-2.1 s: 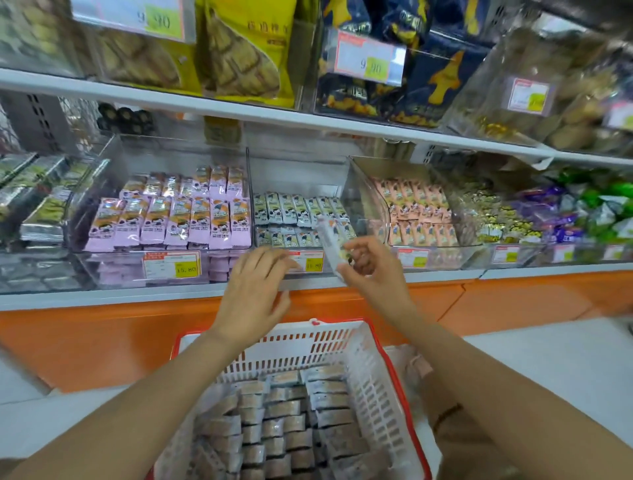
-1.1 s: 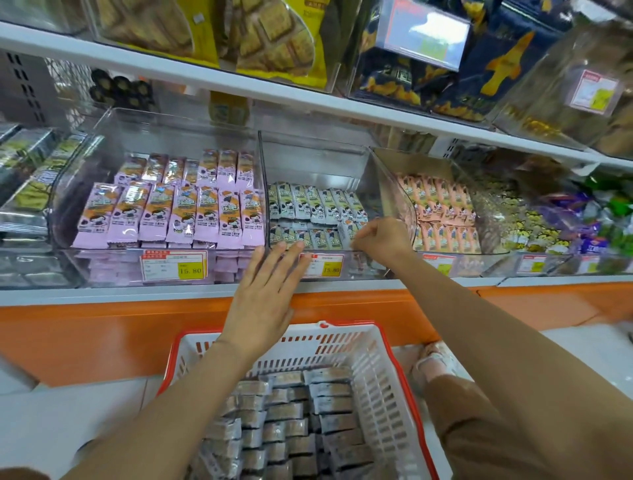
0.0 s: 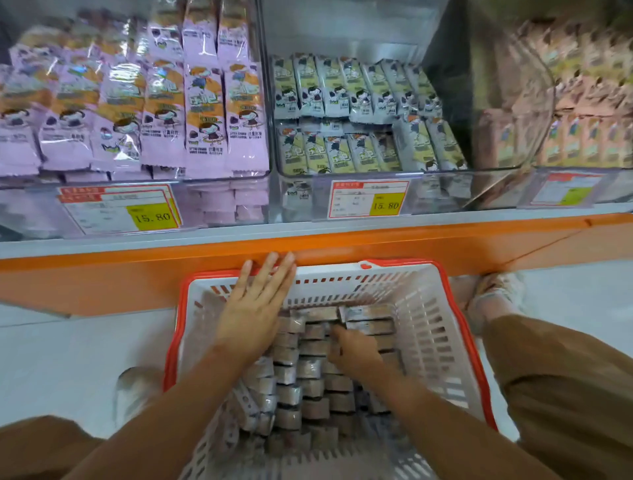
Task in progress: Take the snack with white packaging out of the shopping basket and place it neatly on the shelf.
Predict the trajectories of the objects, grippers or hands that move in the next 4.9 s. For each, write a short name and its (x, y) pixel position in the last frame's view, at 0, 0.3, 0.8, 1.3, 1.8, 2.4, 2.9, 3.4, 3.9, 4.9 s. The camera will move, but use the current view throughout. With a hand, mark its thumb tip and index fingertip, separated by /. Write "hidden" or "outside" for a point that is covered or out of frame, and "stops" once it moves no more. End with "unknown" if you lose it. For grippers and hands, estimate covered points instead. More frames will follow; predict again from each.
white and green snack packet: hidden hidden (319, 318) (337, 298) (422, 220) (390, 146) (399, 146) stops
left hand: (272, 308)/(290, 262) (273, 309)/(291, 265) (277, 326)/(291, 279) (339, 296)/(332, 268) (323, 269)/(346, 225) (304, 261)/(327, 175) (311, 261)/(329, 182) (289, 333)/(302, 274) (300, 311)/(302, 271) (352, 312)/(349, 276)
right hand: (334, 346)/(332, 332) (336, 346)/(334, 343) (330, 326)/(324, 316) (358, 302)/(364, 270) (432, 265)/(449, 215) (396, 145)/(400, 138) (424, 145)/(411, 139) (360, 311)/(356, 301) (359, 324)/(354, 296) (380, 312)/(386, 286)

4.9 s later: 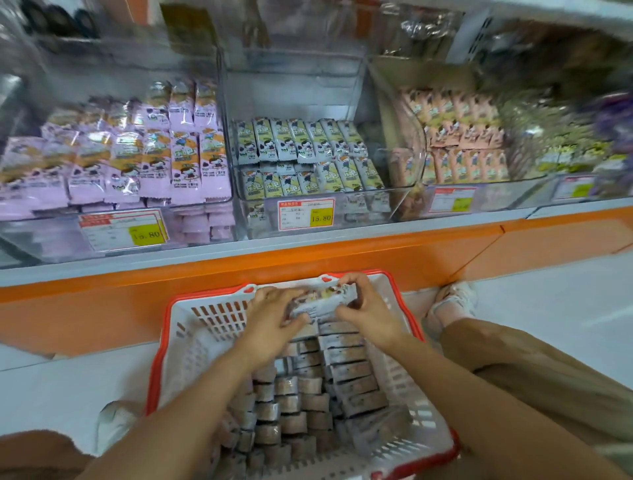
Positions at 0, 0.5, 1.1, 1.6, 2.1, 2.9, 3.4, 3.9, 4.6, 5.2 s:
white and green snack packet: (322, 300) (327, 279) (312, 164) (308, 178) stops
white and green snack packet: hidden hidden hidden hidden hidden hidden (339, 329) (312, 293) (327, 176) (301, 181)
left hand: (311, 311)/(309, 285) (305, 286)/(300, 244) (263, 272)/(266, 199) (265, 266)/(268, 198) (285, 294)/(289, 256) (265, 334)/(272, 288) (270, 334)/(275, 289) (302, 300)/(304, 283) (262, 255)/(255, 192) (253, 268)/(253, 198)
right hand: (337, 312)/(338, 288) (345, 292)/(343, 273) (310, 165)/(316, 146) (307, 178)/(310, 176) (321, 247)/(313, 237) (326, 350)/(318, 327) (335, 328)/(339, 325) (337, 303)/(331, 286) (336, 194)/(334, 172) (285, 173)/(290, 183)

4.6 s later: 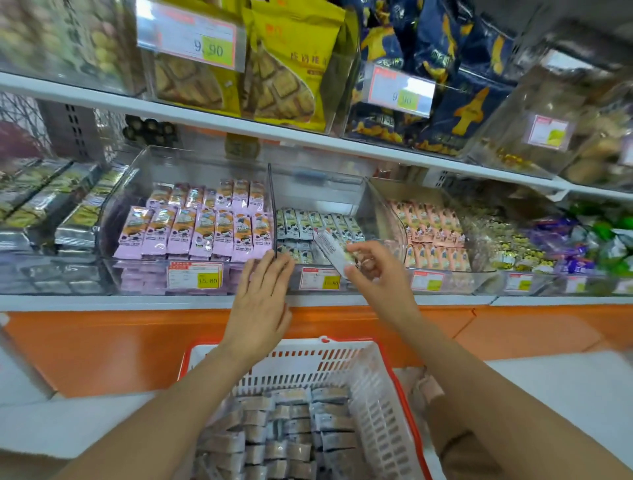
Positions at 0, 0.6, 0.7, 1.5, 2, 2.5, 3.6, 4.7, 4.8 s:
white and green snack packet: (335, 253) (309, 253) stops
white and green snack packet: hidden hidden hidden hidden hidden (330, 400) (321, 256) (297, 252) (297, 252)
left hand: (285, 306)/(288, 259) (272, 317)/(284, 263) (273, 316)/(285, 263) (281, 382)/(290, 339) (266, 400)/(277, 348) (268, 398)/(279, 346) (268, 312)/(269, 260) (275, 328)/(284, 287) (283, 346)/(293, 307)
right hand: (346, 265)/(346, 250) (308, 248)/(309, 255) (312, 248)/(314, 267) (327, 378)/(321, 371) (322, 424)/(321, 406) (325, 400)/(327, 388) (335, 266)/(335, 257) (320, 276)/(313, 274) (324, 301)/(318, 298)

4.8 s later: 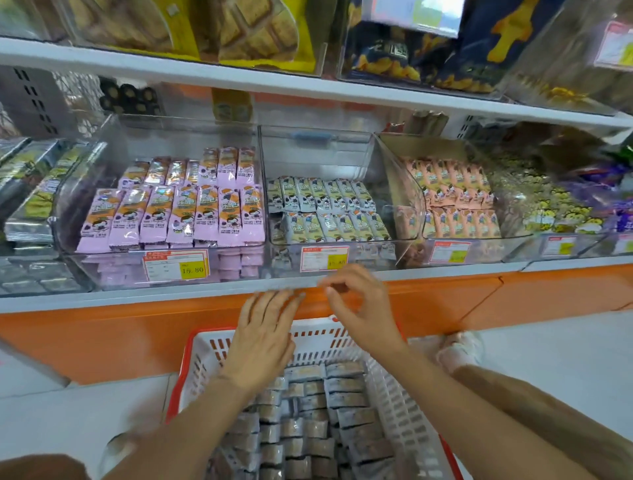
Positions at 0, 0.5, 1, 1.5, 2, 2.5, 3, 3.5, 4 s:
white and green snack packet: hidden hidden hidden (329, 356) (318, 328) (299, 225) (282, 230) stops
left hand: (287, 334)/(295, 291) (276, 381)/(286, 328) (279, 380)/(289, 326) (307, 358)/(312, 326) (311, 334)/(312, 312) (256, 299)/(249, 238) (250, 298)/(249, 238) (267, 302)/(267, 255) (282, 369)/(288, 318)
right hand: (329, 285)/(321, 282) (333, 390)/(329, 381) (347, 420)/(349, 407) (350, 360)/(348, 354) (340, 340)/(340, 328) (313, 232)/(312, 220) (279, 228)/(276, 228) (306, 239)/(294, 238) (326, 385)/(326, 380)

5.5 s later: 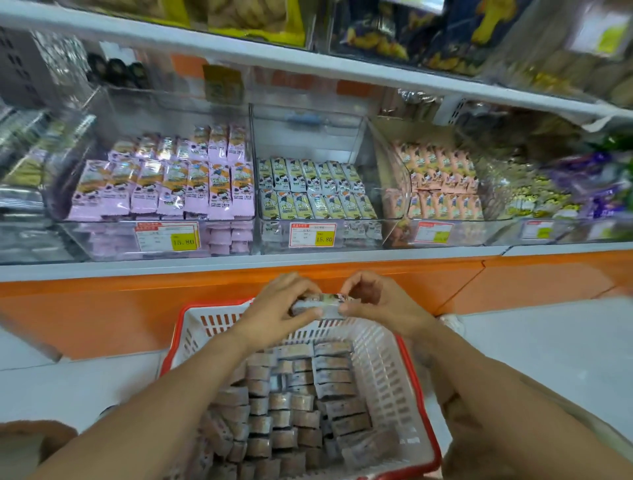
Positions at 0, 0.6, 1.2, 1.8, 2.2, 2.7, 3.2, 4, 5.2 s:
white and green snack packet: (320, 306) (344, 207) (352, 172) (356, 172) stops
white and green snack packet: hidden hidden hidden hidden hidden hidden hidden (304, 307) (338, 170)
left hand: (323, 309)/(321, 294) (284, 244)/(288, 203) (275, 247)/(284, 206) (278, 252)/(282, 204) (269, 328)/(278, 289) (261, 343)/(270, 296) (260, 350)/(268, 303) (302, 313)/(303, 298) (274, 248)/(282, 211)
right hand: (341, 305)/(344, 295) (361, 224)/(359, 208) (360, 173)/(364, 170) (334, 174)/(331, 169) (317, 302)/(315, 303) (321, 391)/(318, 385) (334, 395)/(333, 396) (331, 305)/(330, 297) (340, 174)/(341, 169)

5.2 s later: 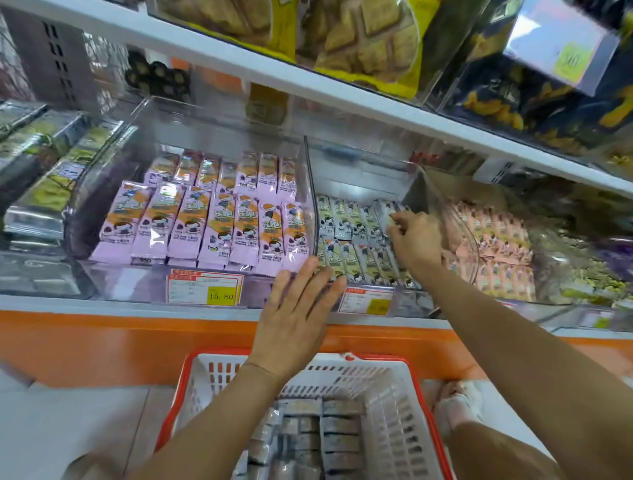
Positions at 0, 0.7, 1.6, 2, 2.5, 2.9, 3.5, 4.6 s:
white and green snack packet: hidden hidden hidden hidden (345, 384) (371, 372) (385, 215) (400, 231)
left hand: (317, 307)/(336, 268) (316, 359)/(339, 316) (272, 400)/(288, 352) (270, 413)/(286, 355) (340, 396)/(340, 369) (361, 375)/(357, 335) (310, 326)/(333, 267) (303, 378)/(325, 333)
right hand: (389, 225)/(390, 218) (385, 318)/(377, 312) (330, 473)/(330, 460) (336, 471)/(334, 470) (372, 374)/(374, 371) (390, 387)/(385, 363) (395, 216)/(398, 205) (365, 341)/(358, 336)

